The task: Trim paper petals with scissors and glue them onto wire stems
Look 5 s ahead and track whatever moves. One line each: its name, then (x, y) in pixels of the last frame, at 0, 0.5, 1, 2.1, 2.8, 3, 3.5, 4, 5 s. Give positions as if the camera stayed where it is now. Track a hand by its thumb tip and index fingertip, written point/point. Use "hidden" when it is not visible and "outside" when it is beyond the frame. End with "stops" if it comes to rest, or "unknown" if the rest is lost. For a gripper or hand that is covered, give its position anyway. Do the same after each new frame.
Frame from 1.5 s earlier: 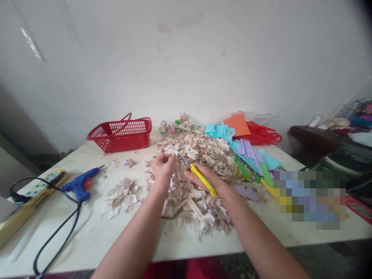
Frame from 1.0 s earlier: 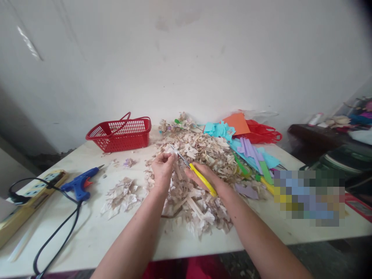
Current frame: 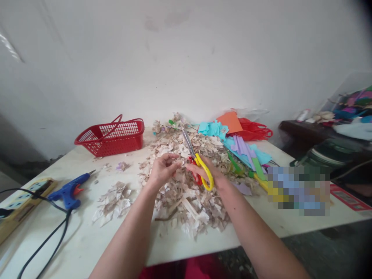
small pale paper petal: (179, 161) (183, 164) (186, 166) (188, 162) (189, 161) (188, 159) (187, 161) (186, 161) (183, 163)
left hand: (183, 162)/(179, 158) (186, 170)/(184, 156) (186, 172)/(186, 161) (189, 167)/(182, 169) (189, 165)/(186, 160) (190, 164)/(185, 159) (189, 164)/(187, 159) (189, 163)/(187, 161) (184, 162)/(180, 166)
right hand: (186, 167)/(190, 165) (187, 172)/(187, 160) (188, 169)/(188, 161) (194, 160)/(195, 153) (191, 162)/(192, 153) (191, 163)/(191, 154) (190, 161)/(190, 154) (188, 163)/(189, 155) (187, 165)/(188, 157)

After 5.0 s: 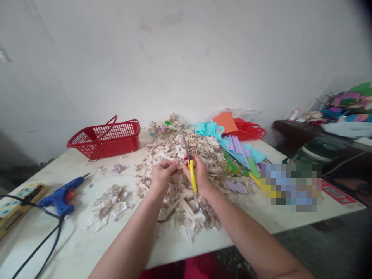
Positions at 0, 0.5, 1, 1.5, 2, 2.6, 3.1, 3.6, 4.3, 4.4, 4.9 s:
yellow and red handled scissors: (190, 162) (192, 158) (186, 167) (184, 168) (184, 168) (184, 168) (184, 167) (189, 164) (197, 159) (197, 159) (194, 163)
small pale paper petal: (180, 164) (167, 157) (161, 155) (163, 156) (164, 158) (164, 157) (164, 157) (173, 161) (183, 167) (184, 167) (166, 157)
left hand: (180, 163)/(177, 166) (168, 157)/(166, 162) (162, 155)/(158, 159) (163, 156)/(158, 158) (166, 156)/(160, 157) (167, 157)/(161, 157) (166, 157)/(162, 158) (174, 162)/(173, 164) (184, 170)/(182, 172) (183, 168)/(182, 170) (167, 157)/(166, 157)
right hand: (184, 165)/(184, 157) (182, 165)/(185, 160) (179, 175)/(186, 177) (178, 178)/(187, 180) (179, 177)/(187, 180) (180, 172)/(185, 181) (181, 171)/(186, 178) unknown

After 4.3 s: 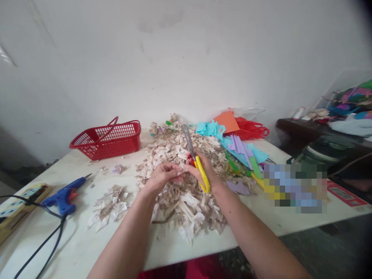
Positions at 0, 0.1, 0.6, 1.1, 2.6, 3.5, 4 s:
yellow and red handled scissors: (196, 160) (197, 160) (193, 163) hidden (188, 168) (196, 158) (192, 163)
small pale paper petal: (183, 167) (183, 167) (165, 157) (165, 158) (166, 160) (180, 171) (181, 169)
left hand: (183, 171)/(182, 172) (182, 169)/(181, 170) (166, 158)/(165, 157) (165, 158)/(165, 159) (165, 160)/(163, 159) (178, 178)/(180, 175) (181, 177)/(183, 176)
right hand: (184, 166)/(186, 158) (185, 164)/(187, 157) (185, 168)/(186, 169) unknown

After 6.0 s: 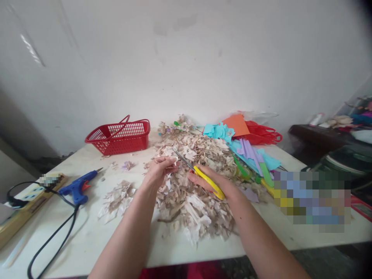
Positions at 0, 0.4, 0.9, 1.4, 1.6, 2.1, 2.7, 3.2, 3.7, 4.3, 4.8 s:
yellow and red handled scissors: hidden (195, 171) (193, 172) (193, 172) (193, 173) (192, 174) (192, 176) (194, 169) (200, 162) stops
small pale paper petal: (175, 160) (174, 161) (174, 160) (172, 160) (171, 160) (169, 163) (170, 165) (172, 163) (185, 165) (185, 164) (179, 161)
left hand: (176, 160)/(174, 163) (177, 161)/(174, 164) (175, 162)/(174, 163) (173, 162)/(172, 164) (172, 163)/(170, 164) (170, 164)/(168, 165) (170, 168)/(169, 168) (172, 162)/(170, 165) (184, 164)/(183, 166) (185, 162)/(184, 168) (181, 159)/(178, 164)

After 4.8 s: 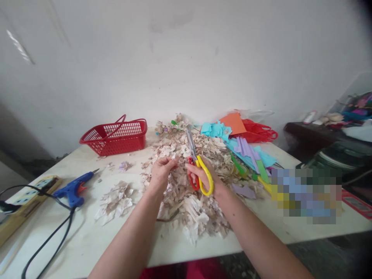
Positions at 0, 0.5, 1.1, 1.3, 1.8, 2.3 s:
yellow and red handled scissors: (198, 160) (196, 166) (193, 172) stops
small pale paper petal: (177, 160) (167, 157) (164, 160) stops
left hand: (179, 159)/(176, 163) (167, 155)/(164, 158) (163, 158)/(162, 157) stops

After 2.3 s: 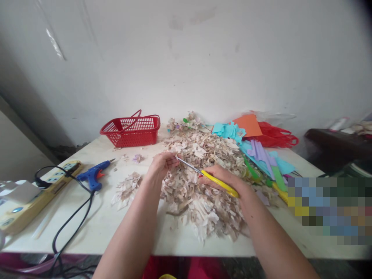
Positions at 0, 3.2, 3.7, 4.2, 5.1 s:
yellow and red handled scissors: (203, 172) (223, 153) (210, 155) (210, 155) (206, 165)
pale paper scrap: hidden hidden hidden (177, 156) (188, 158)
right hand: (200, 181)/(208, 184) (216, 155)/(218, 157) (207, 160)/(206, 157) (206, 161)/(205, 157) (204, 168)/(199, 161)

